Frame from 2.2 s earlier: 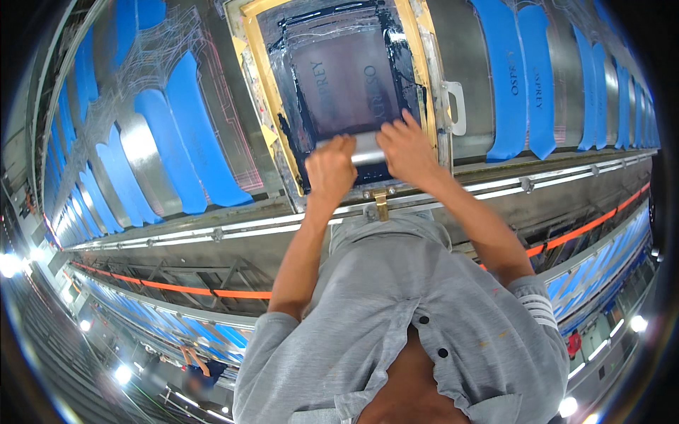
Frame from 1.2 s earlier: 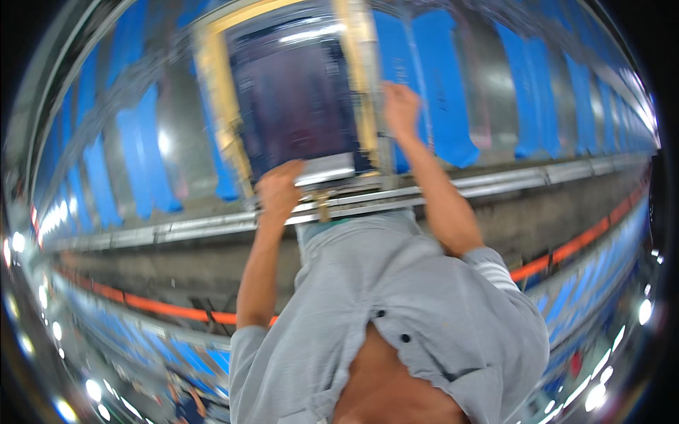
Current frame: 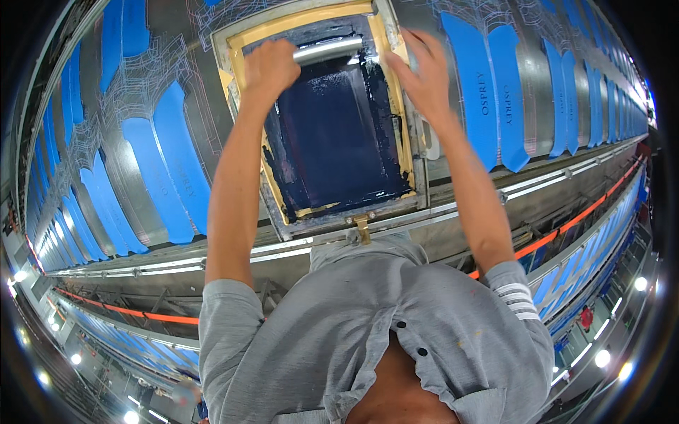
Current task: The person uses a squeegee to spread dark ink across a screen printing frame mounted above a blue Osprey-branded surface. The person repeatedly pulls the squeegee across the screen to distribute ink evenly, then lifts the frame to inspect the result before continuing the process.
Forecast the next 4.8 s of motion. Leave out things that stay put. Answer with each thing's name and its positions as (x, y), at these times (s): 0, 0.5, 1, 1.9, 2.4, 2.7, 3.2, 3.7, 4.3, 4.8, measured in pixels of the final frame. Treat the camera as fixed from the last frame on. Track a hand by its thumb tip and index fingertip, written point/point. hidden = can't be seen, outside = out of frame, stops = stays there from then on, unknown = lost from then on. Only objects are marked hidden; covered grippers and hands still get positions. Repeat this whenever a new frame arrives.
silver metal squeegee: (316, 52) (336, 173) (311, 56) (310, 54) (342, 200) (342, 191) (292, 206) (200, 233) (199, 216) (141, 111)
yellow-taped screen printing frame: (327, 122) (327, 122) (327, 122) (327, 122) (327, 122) (327, 122) (266, 130) (184, 160) (186, 150) (176, 167)
left hand: (286, 63)/(292, 54) (318, 184)/(328, 164) (290, 64)/(299, 55) (289, 67)/(298, 55) (326, 205)/(334, 190) (319, 201)/(330, 185) (275, 216)/(281, 200) (187, 243)/(189, 229) (183, 222)/(184, 210) (136, 119)/(144, 106)
right hand: (389, 53)/(399, 33) (361, 172)/(357, 166) (340, 54)/(334, 52) (337, 57)/(333, 55) (361, 203)/(359, 188) (409, 105)/(418, 96) (372, 98)/(373, 104) (252, 131)/(258, 129) (243, 133)/(248, 137) (147, 125)/(148, 104)

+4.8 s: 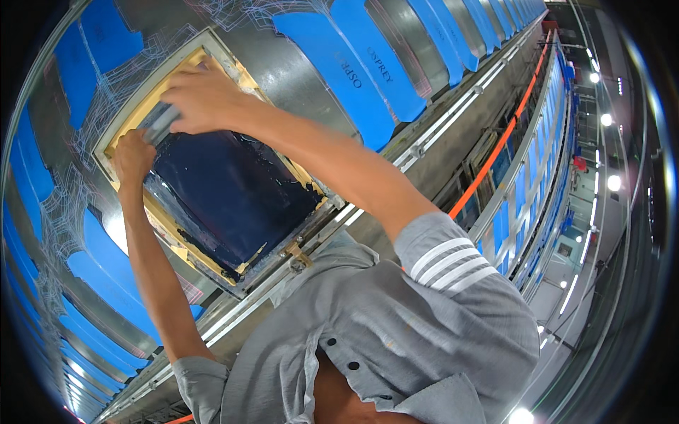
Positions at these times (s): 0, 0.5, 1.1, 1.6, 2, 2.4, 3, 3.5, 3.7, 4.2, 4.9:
silver metal squeegee: (157, 124) (259, 244) (182, 155) (235, 207) (191, 149) (269, 243) (254, 254) (184, 319) (189, 317) (154, 285) (126, 253)
yellow-taped screen printing frame: (217, 170) (217, 170) (217, 170) (217, 170) (217, 170) (217, 170) (196, 198) (137, 273) (138, 271) (146, 242) (127, 285)
left hand: (142, 146)/(147, 130) (243, 255)/(244, 237) (169, 169)/(175, 154) (218, 217)/(222, 205) (176, 166)/(181, 152) (260, 254)/(259, 239) (240, 271)/(240, 255) (177, 328)/(175, 317) (182, 325)/(180, 316) (153, 291)/(145, 283) (125, 265)/(124, 259)
right hand: (183, 124)/(179, 100) (271, 235)/(267, 228) (208, 145)/(204, 143) (253, 193)/(250, 190) (211, 138)/(207, 135) (288, 240)/(275, 220) (270, 119)/(275, 120) (181, 205)/(186, 203) (182, 199)/(187, 195) (192, 191)/(197, 188) (136, 244)/(128, 242)

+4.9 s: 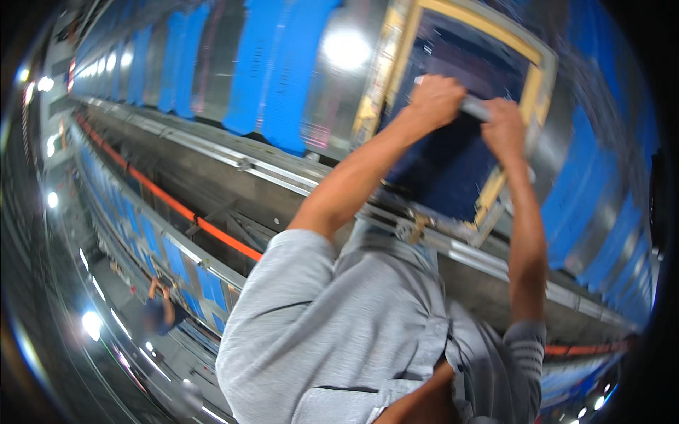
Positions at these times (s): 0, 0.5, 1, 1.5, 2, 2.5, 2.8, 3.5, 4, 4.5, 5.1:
silver metal squeegee: (467, 104) (463, 112) (433, 178) (478, 60) (422, 199) (424, 194) (356, 166) (278, 154) (304, 61) (296, 46) (294, 49)
yellow-taped screen printing frame: (456, 117) (456, 117) (456, 117) (456, 117) (456, 117) (445, 119) (371, 89) (300, 73) (313, 71) (303, 72) (303, 72)
left hand: (449, 102)/(454, 99) (442, 100)/(445, 102) (412, 171)/(431, 164) (456, 53)/(462, 53) (402, 191)/(420, 182) (402, 189)/(417, 183) (332, 163)/(346, 154) (264, 153)/(273, 143) (286, 64)/(292, 55) (276, 44)/(292, 35) (276, 49)/(287, 45)
right hand: (489, 120)/(485, 108) (484, 125)/(482, 123) (453, 190)/(454, 183) (495, 81)/(497, 75) (435, 210)/(441, 199) (528, 149)/(526, 147) (476, 119)/(476, 119) (400, 86)/(405, 90) (391, 94)/(396, 96) (313, 53)/(316, 53) (314, 59)/(317, 55)

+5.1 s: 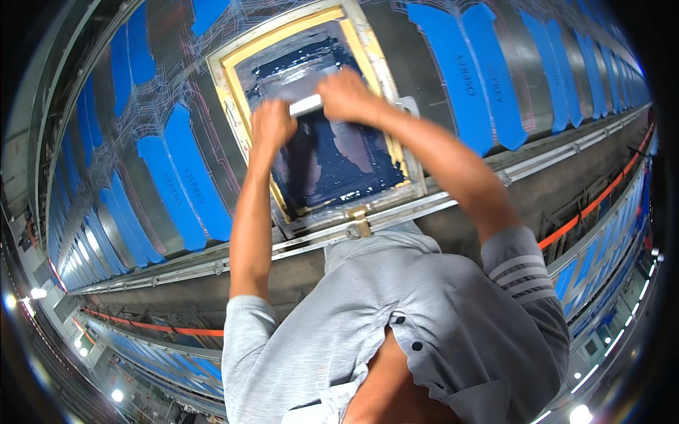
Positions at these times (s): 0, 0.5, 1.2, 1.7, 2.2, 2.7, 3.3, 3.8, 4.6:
silver metal squeegee: (303, 106) (336, 178) (305, 89) (344, 195) (346, 197) (343, 198) (345, 196) (304, 56) (321, 136)
left hand: (286, 115)/(291, 107) (318, 186)/(326, 167) (287, 97)/(295, 87) (324, 209)/(333, 190) (326, 209)/(335, 192) (327, 207)/(332, 192) (329, 207)/(334, 187) (276, 67)/(288, 57) (299, 141)/(310, 131)
right hand: (330, 104)/(328, 99) (358, 173)/(351, 167) (327, 83)/(321, 79) (368, 160)/(372, 135) (408, 85)/(410, 93) (407, 94)/(405, 103) (406, 90)/(406, 94) (356, 55)/(365, 30) (349, 130)/(348, 128)

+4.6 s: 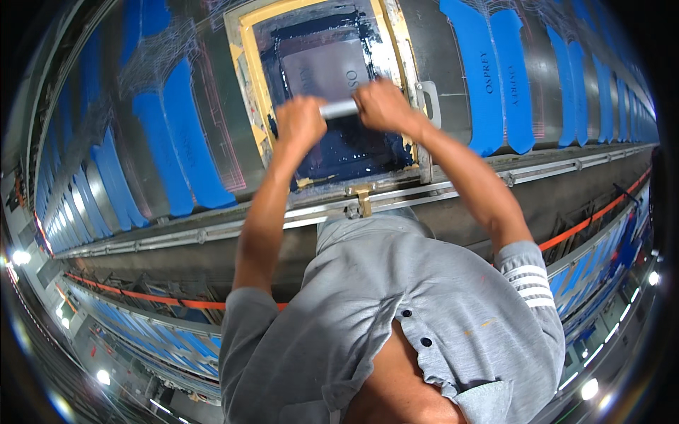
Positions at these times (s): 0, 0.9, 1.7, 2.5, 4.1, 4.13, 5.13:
silver metal squeegee: (335, 109) (329, 94) (349, 173) (231, 196) (183, 99) (185, 107) (204, 160)
yellow-taped screen printing frame: (329, 95) (329, 95) (329, 95) (199, 137) (180, 148) stops
left hand: (313, 111)/(325, 103) (307, 98)/(320, 88) (328, 180)/(338, 166) (218, 205)/(225, 188) (171, 107)/(181, 98) (172, 113)/(182, 103) (192, 165)/(198, 155)
right hand: (364, 106)/(363, 104) (360, 90)/(357, 89) (381, 140)/(389, 113) (281, 101)/(287, 104) (198, 100)/(198, 93) (198, 104)/(198, 98) (221, 160)/(216, 154)

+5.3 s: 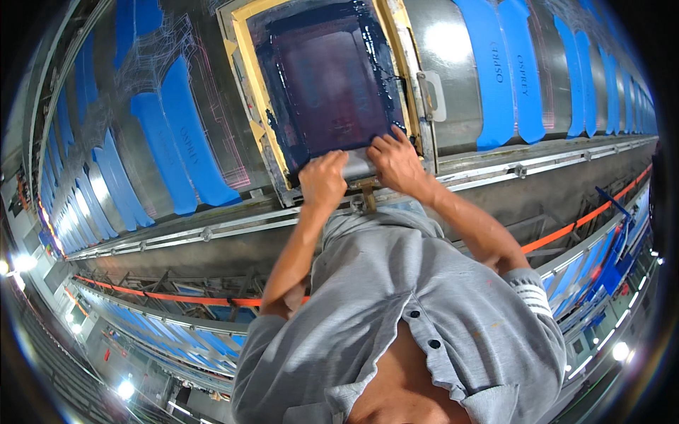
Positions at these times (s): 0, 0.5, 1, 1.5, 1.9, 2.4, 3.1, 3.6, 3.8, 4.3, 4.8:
silver metal squeegee: (353, 163) (323, 40) (353, 165) (327, 172) (215, 199) (217, 209) (165, 93) (210, 202) (190, 152) (202, 178) (174, 95)
yellow-taped screen printing frame: (327, 87) (327, 87) (327, 87) (291, 97) (183, 141) (179, 154) (172, 153) stops
left hand: (335, 165)/(346, 153) (300, 41)/(311, 34) (332, 174)/(341, 159) (307, 180)/(315, 163) (198, 206)/(204, 192) (207, 216)/(209, 204) (159, 96)/(166, 85) (198, 203)/(203, 193) (177, 156)/(185, 150) (190, 182)/(194, 172) (158, 102)/(167, 92)
right hand: (380, 162)/(375, 157) (349, 35)/(343, 31) (380, 128)/(388, 93) (407, 62)/(407, 71) (256, 108)/(266, 114) (255, 102)/(266, 104) (165, 95)/(165, 75) (224, 201)/(218, 194) (203, 148)/(206, 144) (218, 178)/(212, 170) (185, 87)/(187, 83)

